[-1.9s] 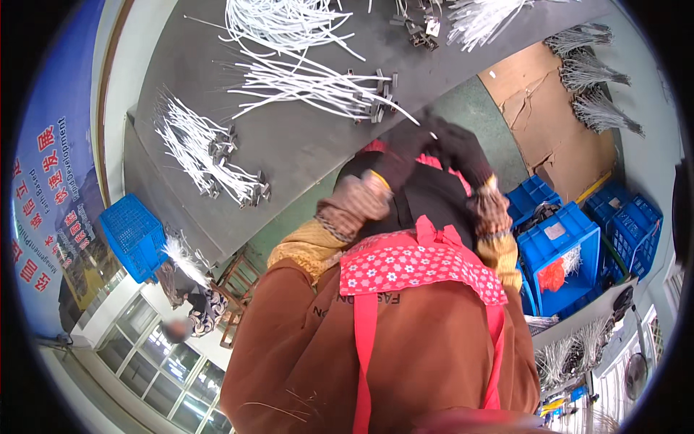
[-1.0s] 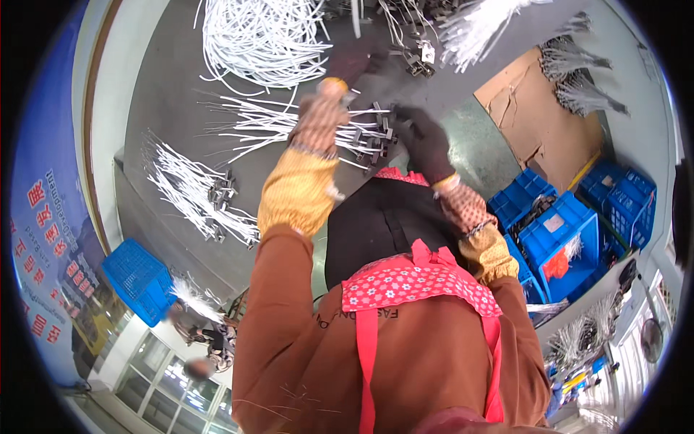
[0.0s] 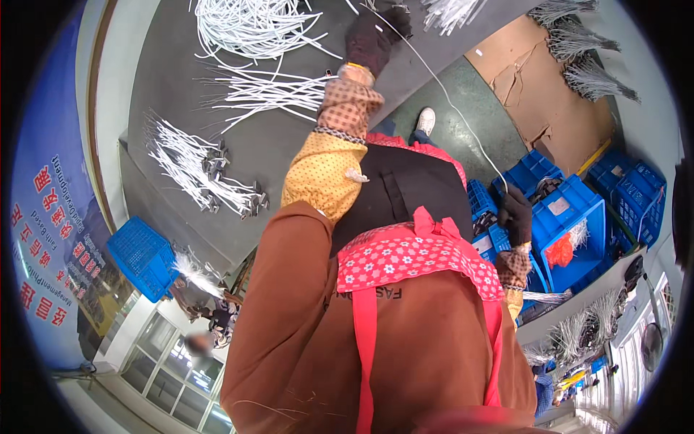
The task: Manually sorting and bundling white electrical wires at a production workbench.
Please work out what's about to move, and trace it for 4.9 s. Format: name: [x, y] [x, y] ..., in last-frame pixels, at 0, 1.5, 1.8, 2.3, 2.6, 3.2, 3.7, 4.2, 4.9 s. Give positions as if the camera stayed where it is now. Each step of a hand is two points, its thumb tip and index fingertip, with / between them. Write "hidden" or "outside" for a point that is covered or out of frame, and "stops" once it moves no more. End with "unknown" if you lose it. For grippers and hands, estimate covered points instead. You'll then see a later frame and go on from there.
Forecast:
white sleeve tube: [351, 7] [345, 16] [316, 26] [272, 68] [284, 71] [238, 82] hidden hidden hidden
thin wire with metal bracket: [451, 103] [420, 97] [408, 97] [375, 107] [360, 102] [344, 106] hidden hidden hidden
white sleeve tube: hidden hidden hidden hidden hidden hidden outside [261, 40] outside
thin wire with metal bracket: hidden hidden hidden hidden hidden hidden hidden outside [440, 83]
left hand: [397, 19]/[395, 15] [392, 39]/[404, 43] [340, 24]/[368, 38] [356, 83]/[368, 81] [336, 77]/[355, 77] [349, 104]/[337, 94] outside/[264, 0] [305, 52]/[334, 43] outside
right hand: [507, 194]/[501, 185] [472, 160]/[456, 142] [473, 161]/[458, 142] [421, 127]/[403, 123] [387, 89]/[374, 111] [334, 109]/[326, 86] [323, 113]/[316, 103] outside [486, 185]/[483, 189]

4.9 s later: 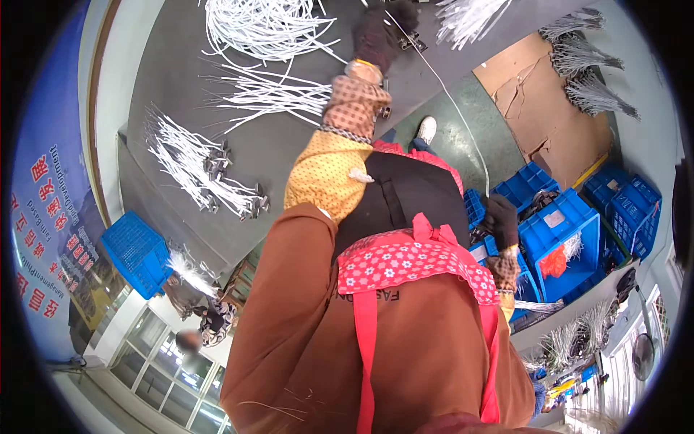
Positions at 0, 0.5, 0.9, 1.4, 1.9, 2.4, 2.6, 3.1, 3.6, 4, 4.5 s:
bundle of white sleeved wires: [287, 95] [287, 95] [287, 95] [287, 95] [287, 95] [287, 95] [287, 95] [287, 95] [287, 95] [287, 95] [260, 115]
white sleeve tube: [364, 4] [365, 6] [353, 24] [257, 78] [295, 89] hidden hidden hidden hidden hidden hidden
thin wire with metal bracket: [450, 98] [458, 95] [430, 112] [352, 99] [354, 86] hidden hidden hidden hidden hidden hidden
white sleeve tube: hidden hidden hidden hidden hidden [317, 8] [348, 6] [369, 14] [375, 30] [311, 71] hidden
thin wire with metal bracket: hidden hidden hidden hidden hidden outside [413, 17] [453, 97] [460, 116] [358, 86] hidden
left hand: [378, 3]/[397, 5] [395, 19]/[403, 12] [407, 66]/[421, 79] [371, 103]/[361, 82] [258, 9]/[256, 12] [338, 31]/[354, 32] [399, 26]/[410, 25] outside [443, 93]/[448, 93] [385, 106]/[384, 95] [297, 145]/[294, 139]
right hand: [487, 198]/[483, 202] [505, 197]/[502, 203] [452, 148]/[447, 154] [364, 101]/[357, 96] [355, 113]/[347, 97] [417, 1]/[424, 0] [437, 77]/[436, 79] [510, 205]/[503, 202] [487, 180]/[480, 177] [378, 95]/[374, 89] [292, 130]/[293, 116]

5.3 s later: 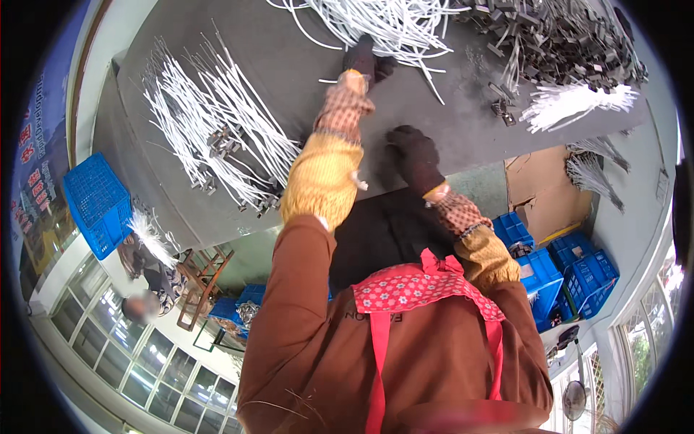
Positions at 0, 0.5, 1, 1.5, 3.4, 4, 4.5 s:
white sleeve tube: [331, 80] [358, 97] [322, 72] [435, 94] [499, 59] [494, 72] [442, 142]
thin wire with metal bracket: hidden hidden [522, 71] [510, 77] [505, 186] [511, 193] [459, 176]
left hand: [367, 38]/[383, 54] [373, 129]/[382, 127] [392, 117]/[393, 126] [457, 134]/[451, 140] [509, 89]/[514, 88] [500, 76]/[512, 87] [477, 198]/[467, 189]
right hand: [390, 150]/[389, 138] [466, 115]/[468, 106] [520, 98]/[520, 97] [510, 116]/[511, 105] [497, 275]/[502, 278] [504, 280]/[508, 282] [480, 196]/[479, 183]

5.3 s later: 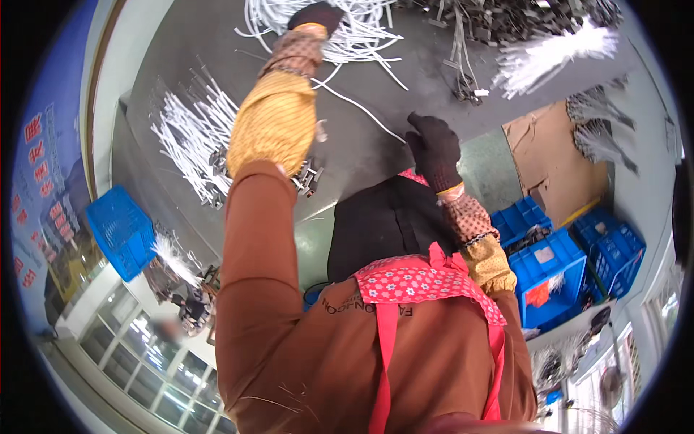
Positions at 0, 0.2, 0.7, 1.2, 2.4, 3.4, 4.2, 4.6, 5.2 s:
white sleeve tube: hidden [350, 22] [470, 46] [456, 49] [455, 119] [369, 111] stops
thin wire with metal bracket: hidden [471, 66] [477, 53] [495, 155] [485, 184] [419, 130] hidden hidden hidden
white sleeve tube: hidden hidden hidden hidden hidden [380, 14] [442, 27] [443, 59] [453, 49]
thin wire with metal bracket: hidden hidden hidden hidden hidden [469, 71] [494, 78] [478, 108] [503, 176]
left hand: [332, 14]/[325, 14] [359, 28]/[356, 43] [479, 71]/[484, 74] [456, 45]/[465, 53] [485, 168]/[486, 164] [360, 6]/[364, 16] [463, 56]/[465, 51] [474, 89]/[477, 93] [462, 49]/[471, 53]
right hand: [411, 132]/[413, 118] [463, 107]/[470, 100] [474, 133]/[471, 130] [511, 254]/[506, 254] [491, 220]/[485, 218] [443, 128]/[447, 117] [483, 114]/[480, 115] [479, 151]/[477, 148] [516, 265]/[512, 259]

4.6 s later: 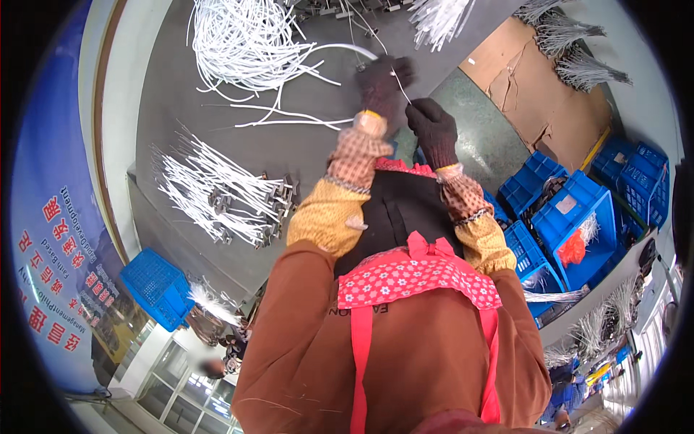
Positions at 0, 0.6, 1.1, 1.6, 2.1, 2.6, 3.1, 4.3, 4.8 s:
white sleeve tube: [336, 46] [350, 32] [365, 37] [327, 57] [269, 115] [319, 122] [276, 113] stops
thin wire with metal bracket: [393, 71] [453, 124] [460, 133] [427, 135] [330, 124] [333, 121] [339, 114] hidden hidden
white sleeve tube: hidden hidden hidden hidden hidden [286, 17] [351, 40] [340, 58] [340, 49]
thin wire with metal bracket: hidden hidden hidden hidden [366, 40] [366, 40] [370, 34] [438, 113] [440, 122]
left hand: [390, 56]/[396, 59] [361, 27]/[374, 26] [374, 32]/[381, 33] [387, 76]/[400, 79] [357, 126]/[362, 116] [293, 17]/[304, 11] [375, 110]/[364, 80] [336, 43]/[346, 43] [353, 46]/[366, 48]
right hand: [417, 110]/[417, 109] [523, 215]/[518, 210] [529, 220]/[523, 216] [479, 183]/[478, 189] [367, 125]/[361, 128] [361, 136]/[354, 130] [376, 75]/[381, 72] [526, 203]/[522, 202] [522, 204]/[519, 205]

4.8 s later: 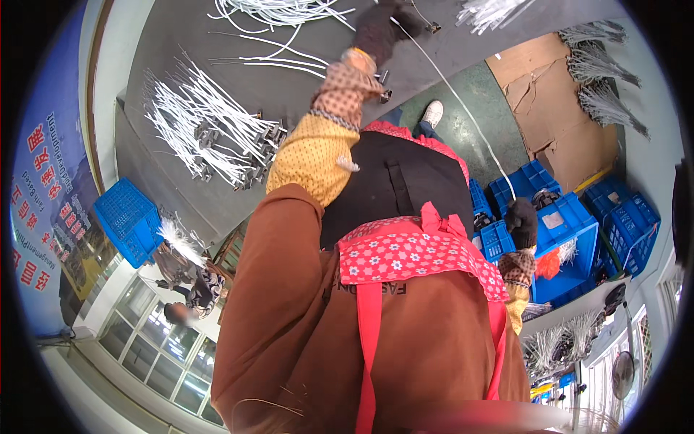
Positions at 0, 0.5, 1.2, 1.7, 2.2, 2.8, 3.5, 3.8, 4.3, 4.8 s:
white sleeve tube: [377, 3] [317, 39] [307, 41] stops
thin wire with metal bracket: [461, 103] [408, 88] [372, 79] hidden hidden hidden hidden hidden hidden hidden
white sleeve tube: hidden hidden outside outside outside [393, 2] [384, 0] [376, 31] [317, 60] [316, 54]
thin wire with metal bracket: [421, 15] [421, 15] [421, 15] outside [439, 52] [473, 95] [461, 118] [445, 102] [367, 78] [373, 82]
left hand: [391, 4]/[404, 10] [396, 69]/[406, 71] outside [324, 18]/[353, 19] [430, 4]/[436, 5] outside [430, 50]/[436, 37] [445, 83]/[452, 93] [307, 17]/[296, 9] outside
right hand: [517, 206]/[513, 207] [431, 99]/[422, 100] [388, 82]/[389, 67] [424, 25]/[426, 24] [443, 95]/[441, 94] [523, 205]/[516, 201] [508, 211]/[501, 209] [459, 125]/[444, 123] [379, 92]/[383, 79] [433, 33]/[441, 30]

